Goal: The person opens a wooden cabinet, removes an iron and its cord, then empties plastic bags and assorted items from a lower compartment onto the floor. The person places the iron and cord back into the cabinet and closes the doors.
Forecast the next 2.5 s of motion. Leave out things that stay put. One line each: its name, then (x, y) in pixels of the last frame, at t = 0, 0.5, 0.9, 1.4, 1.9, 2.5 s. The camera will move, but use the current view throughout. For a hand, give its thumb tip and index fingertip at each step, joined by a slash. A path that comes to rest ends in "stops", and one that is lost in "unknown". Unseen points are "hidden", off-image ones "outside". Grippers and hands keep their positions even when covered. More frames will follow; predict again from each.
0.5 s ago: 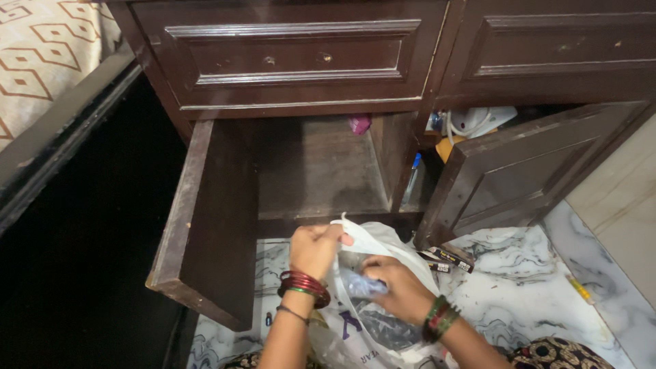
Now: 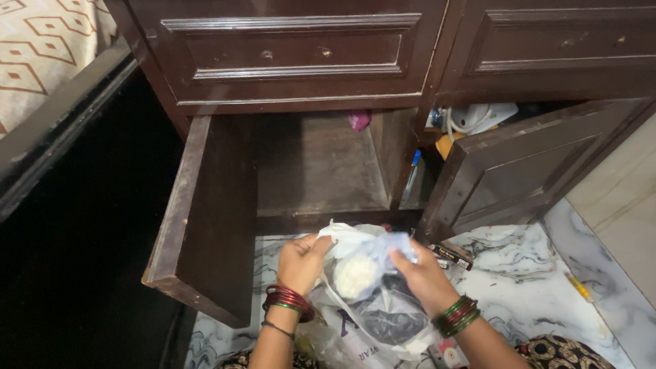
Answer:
small bluish translucent plastic bag of items: (369, 266) (378, 249) (382, 250) (375, 254) (381, 252) (379, 250)
white plastic shopping bag with purple print: (371, 316) (375, 322) stops
left hand: (328, 238)/(335, 233) (329, 235)/(344, 226) (364, 253)/(340, 232) (347, 261)/(338, 244) (330, 256)/(344, 235) (366, 258)/(353, 222)
right hand: (390, 253)/(382, 244) (400, 230)/(395, 210) (405, 224)/(392, 221) (391, 250)/(390, 232) (424, 254)/(396, 237) (396, 245)/(394, 232)

